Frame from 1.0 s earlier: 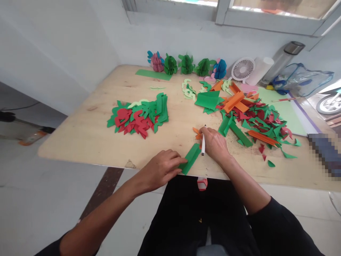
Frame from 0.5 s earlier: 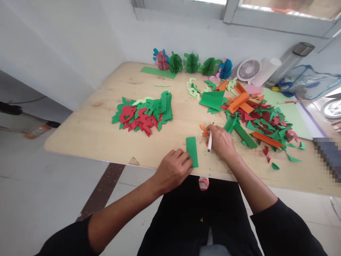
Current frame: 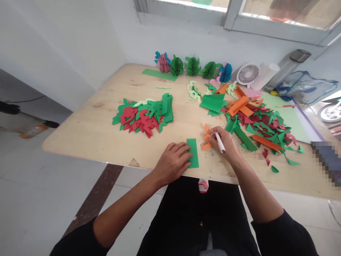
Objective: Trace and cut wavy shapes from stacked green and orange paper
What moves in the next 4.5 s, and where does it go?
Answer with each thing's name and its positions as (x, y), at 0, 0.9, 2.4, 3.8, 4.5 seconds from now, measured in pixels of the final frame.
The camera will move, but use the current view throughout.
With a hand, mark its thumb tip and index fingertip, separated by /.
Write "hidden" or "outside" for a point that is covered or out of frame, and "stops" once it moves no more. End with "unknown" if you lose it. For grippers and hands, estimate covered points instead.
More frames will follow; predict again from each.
orange wavy paper template: (207, 138) (191, 152) stops
white marker pen: (220, 142) (199, 157) (201, 168) (199, 161) (196, 159)
left hand: (189, 161)/(191, 158) (187, 159)/(192, 152) (184, 157)/(190, 152) (186, 160)/(190, 152) (186, 160)/(191, 149)
right hand: (210, 141)/(208, 136) (195, 151)/(192, 148) (196, 161)/(192, 157) (193, 156)/(192, 151) (191, 152)/(189, 147)

